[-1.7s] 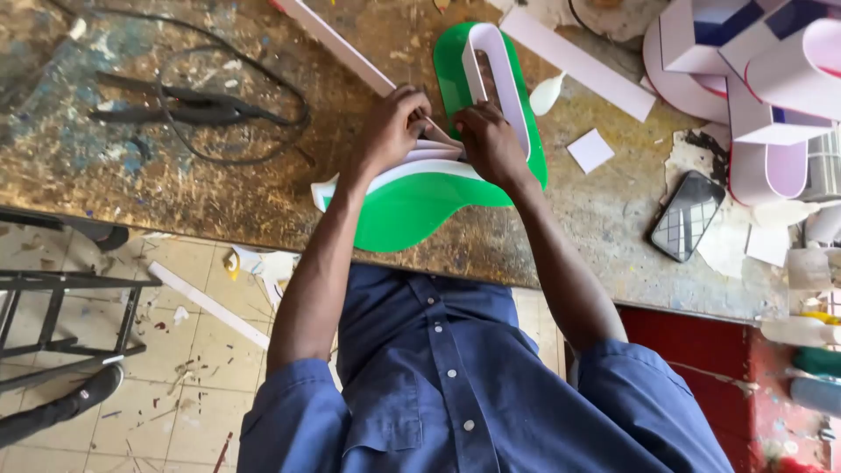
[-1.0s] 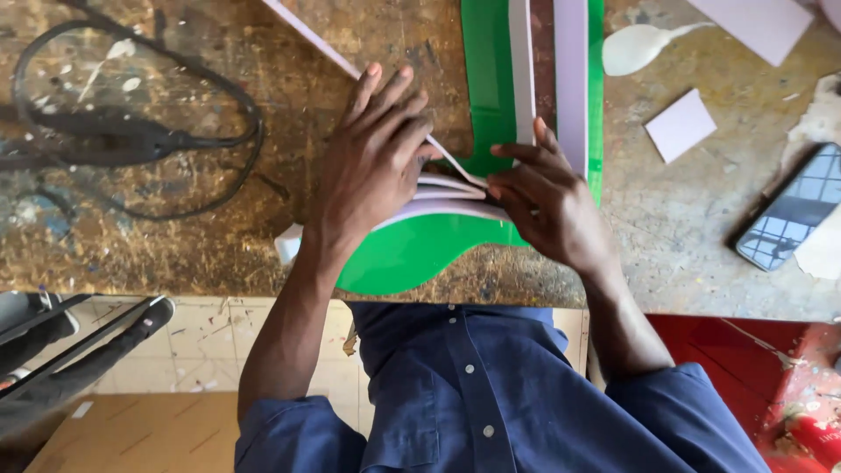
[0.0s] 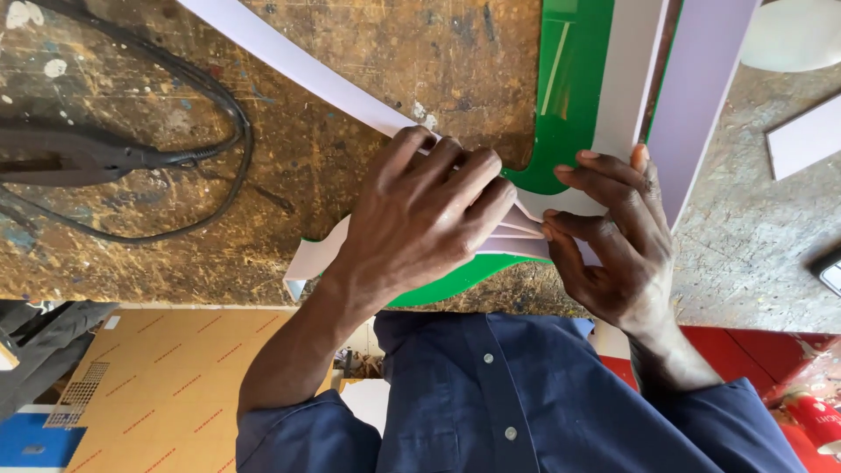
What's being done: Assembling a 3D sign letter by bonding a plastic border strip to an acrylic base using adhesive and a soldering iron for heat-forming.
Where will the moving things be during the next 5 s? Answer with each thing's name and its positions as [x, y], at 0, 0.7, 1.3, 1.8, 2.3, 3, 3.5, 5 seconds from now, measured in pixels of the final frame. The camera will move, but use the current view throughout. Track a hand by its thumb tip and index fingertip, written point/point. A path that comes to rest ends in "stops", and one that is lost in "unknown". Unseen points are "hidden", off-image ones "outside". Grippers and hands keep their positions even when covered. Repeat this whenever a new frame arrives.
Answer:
long white plastic strip: [361, 105] [339, 143] [340, 151] [337, 156] [341, 148] [362, 112] [352, 127] [352, 129]
small white glue bottle: [792, 35] [792, 35] [792, 35] [792, 35] [792, 35] [792, 35] [792, 35] [636, 206]
left hand: [496, 175]/[491, 179] [487, 177]/[472, 198] [488, 177]/[475, 198] [481, 184]/[472, 203] [485, 171]/[475, 197] [521, 195]/[508, 186] [495, 186]/[506, 183] [483, 189]/[493, 193]
right hand: [556, 216]/[556, 227] [552, 210]/[556, 226] [552, 210]/[557, 226] [554, 211]/[556, 226] [555, 211]/[558, 227] [553, 218]/[543, 215] [559, 223]/[553, 215] [591, 220]/[624, 179]

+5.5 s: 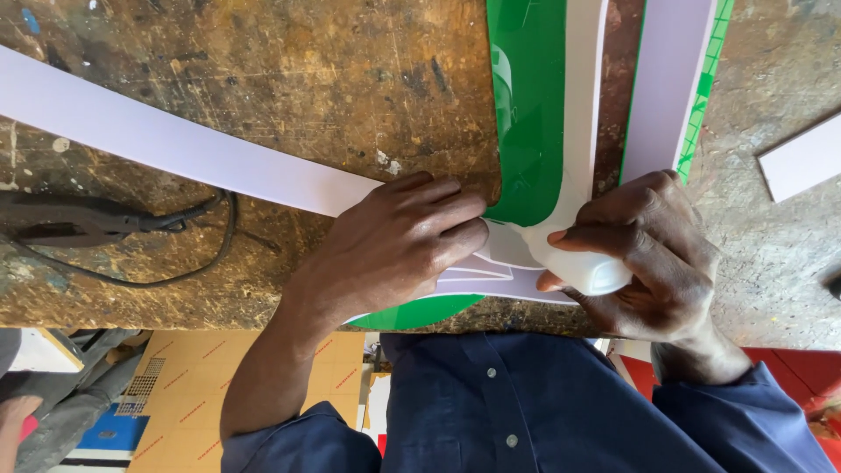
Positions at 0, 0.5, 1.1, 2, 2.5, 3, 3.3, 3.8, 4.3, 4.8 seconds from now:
long white plastic strip: [315, 188] [316, 188] [302, 182] [294, 188] [288, 157] [287, 198] [282, 202] [276, 206] [274, 207] [274, 221]
small white glue bottle: [580, 261] [584, 264] outside [840, 41] stops
left hand: [464, 244]/[463, 238] [466, 247]/[471, 237] [442, 218]/[452, 238] [454, 234]/[458, 239] [440, 214]/[438, 199] [427, 224]/[429, 228] [428, 224]/[426, 229] [443, 230]/[418, 246] [434, 241]/[430, 242] [447, 246]/[429, 253]
right hand: [535, 274]/[559, 238] [534, 277]/[562, 235] [784, 180]/outside [500, 262]/[507, 267] [492, 258]/[513, 275] [492, 256]/[514, 271] [494, 256]/[515, 267] [493, 257]/[514, 268] [495, 254]/[517, 276] [494, 254]/[518, 275]

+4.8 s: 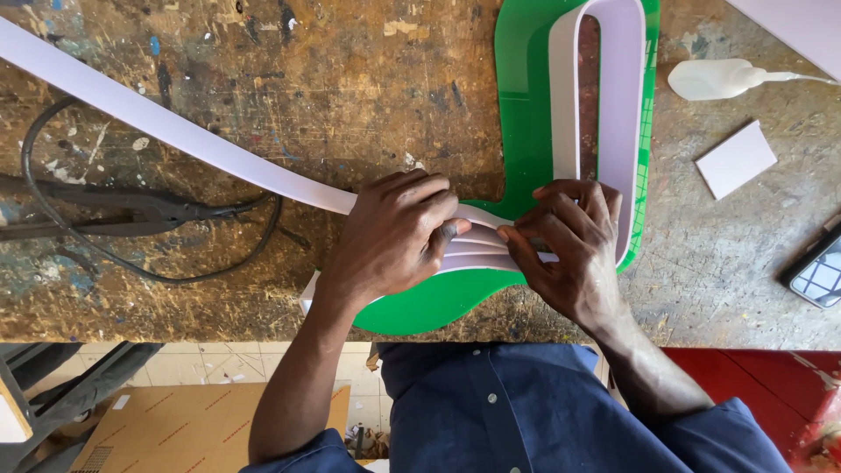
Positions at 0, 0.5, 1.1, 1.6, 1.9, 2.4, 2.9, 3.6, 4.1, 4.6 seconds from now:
long white plastic strip: [323, 196] [324, 196] [358, 143] [355, 177] [358, 172] [357, 172] [361, 184] [363, 191] stops
left hand: [462, 219]/[447, 226] [467, 213]/[448, 222] [484, 189]/[474, 205] [491, 208]/[463, 225] [498, 215]/[463, 228] [492, 216]/[462, 236] [493, 219]/[462, 236] [496, 221]/[465, 238] [496, 219]/[464, 237] [484, 220]/[466, 233]
right hand: [500, 224]/[520, 241] [501, 223]/[520, 240] [527, 238]/[527, 239] [528, 235]/[533, 245] [525, 234]/[535, 247] [526, 234]/[532, 246] [526, 234]/[534, 247] [530, 237]/[534, 251] [529, 234]/[533, 249] [733, 126]/outside

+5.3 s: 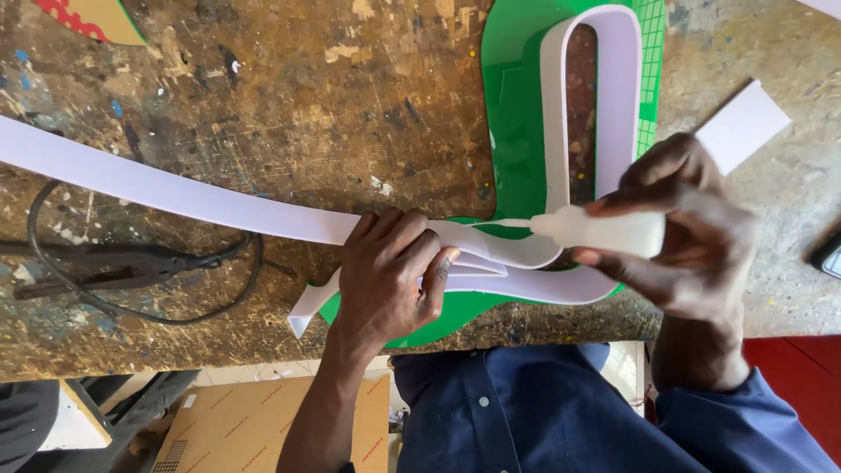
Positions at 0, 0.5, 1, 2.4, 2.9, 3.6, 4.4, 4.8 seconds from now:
long white plastic strip: [322, 227] [327, 225] [321, 226] [328, 241] [323, 254] [317, 203] [305, 219] [306, 226]
small white glue bottle: [605, 231] [536, 236] [540, 233] [679, 214] [707, 164] [711, 42] stops
left hand: [446, 244]/[426, 262] [442, 243]/[430, 261] [442, 245]/[431, 261] [452, 250]/[431, 262] [455, 255]/[434, 267] [430, 242]/[430, 238] [403, 234]/[413, 250] [403, 244]/[416, 253]
right hand: [583, 262]/[604, 210] [511, 251]/[518, 219] [515, 244]/[522, 217] [648, 235]/[676, 193] [673, 173]/[715, 133] [743, 103]/[786, 63] [484, 256]/[488, 253] [483, 256]/[483, 248]

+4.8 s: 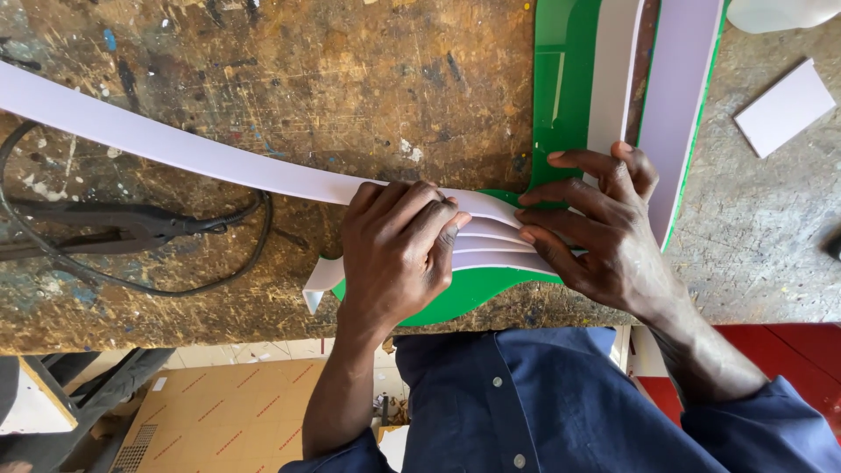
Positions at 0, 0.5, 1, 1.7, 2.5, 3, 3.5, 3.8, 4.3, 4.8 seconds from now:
long white plastic strip: [331, 188] [331, 196] [332, 197] [326, 218] [323, 207] [314, 224] [316, 218] [337, 243] [327, 212] [330, 196]
left hand: [443, 212]/[455, 223] [452, 214]/[456, 226] [453, 213]/[455, 229] [456, 226]/[450, 239] [464, 211]/[444, 225] [450, 204]/[439, 212] [457, 212]/[443, 218] [461, 216]/[448, 218] [467, 212]/[449, 225] [460, 214]/[449, 231]
right hand: [522, 231]/[520, 222] [525, 229]/[519, 223] [524, 229]/[515, 217] [542, 241]/[535, 220] [525, 200]/[512, 192] [590, 260]/[560, 250] [613, 229]/[547, 206] [663, 228]/[597, 206] [507, 201]/[512, 183] [503, 222]/[509, 204]

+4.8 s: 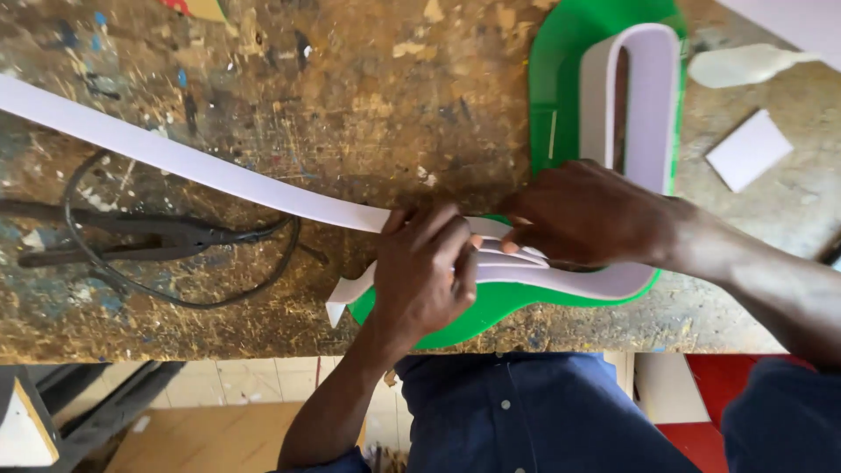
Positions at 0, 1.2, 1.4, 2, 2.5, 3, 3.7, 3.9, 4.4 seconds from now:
long white plastic strip: [357, 217] [360, 212] [358, 211] [380, 171] [356, 194] [363, 196] [360, 226] [354, 226] [359, 209]
black corded heating tongs: [151, 238] [151, 238] [151, 238] [151, 238] [170, 195] [199, 380] [724, 217] [623, 233] [581, 192]
left hand: [475, 234]/[464, 249] [463, 219]/[459, 230] [463, 223]/[459, 234] [490, 183]/[477, 179] [476, 222]/[467, 217] [473, 208]/[470, 210] [472, 227]/[462, 241] [474, 226]/[461, 241] [478, 219]/[474, 226]
right hand: [511, 245]/[516, 230] [521, 271]/[491, 233] [512, 267]/[501, 236] [371, 442]/[346, 408] [261, 195]/[219, 169] [189, 334]/[138, 364] outside [669, 135]/[664, 134] [528, 53]/outside

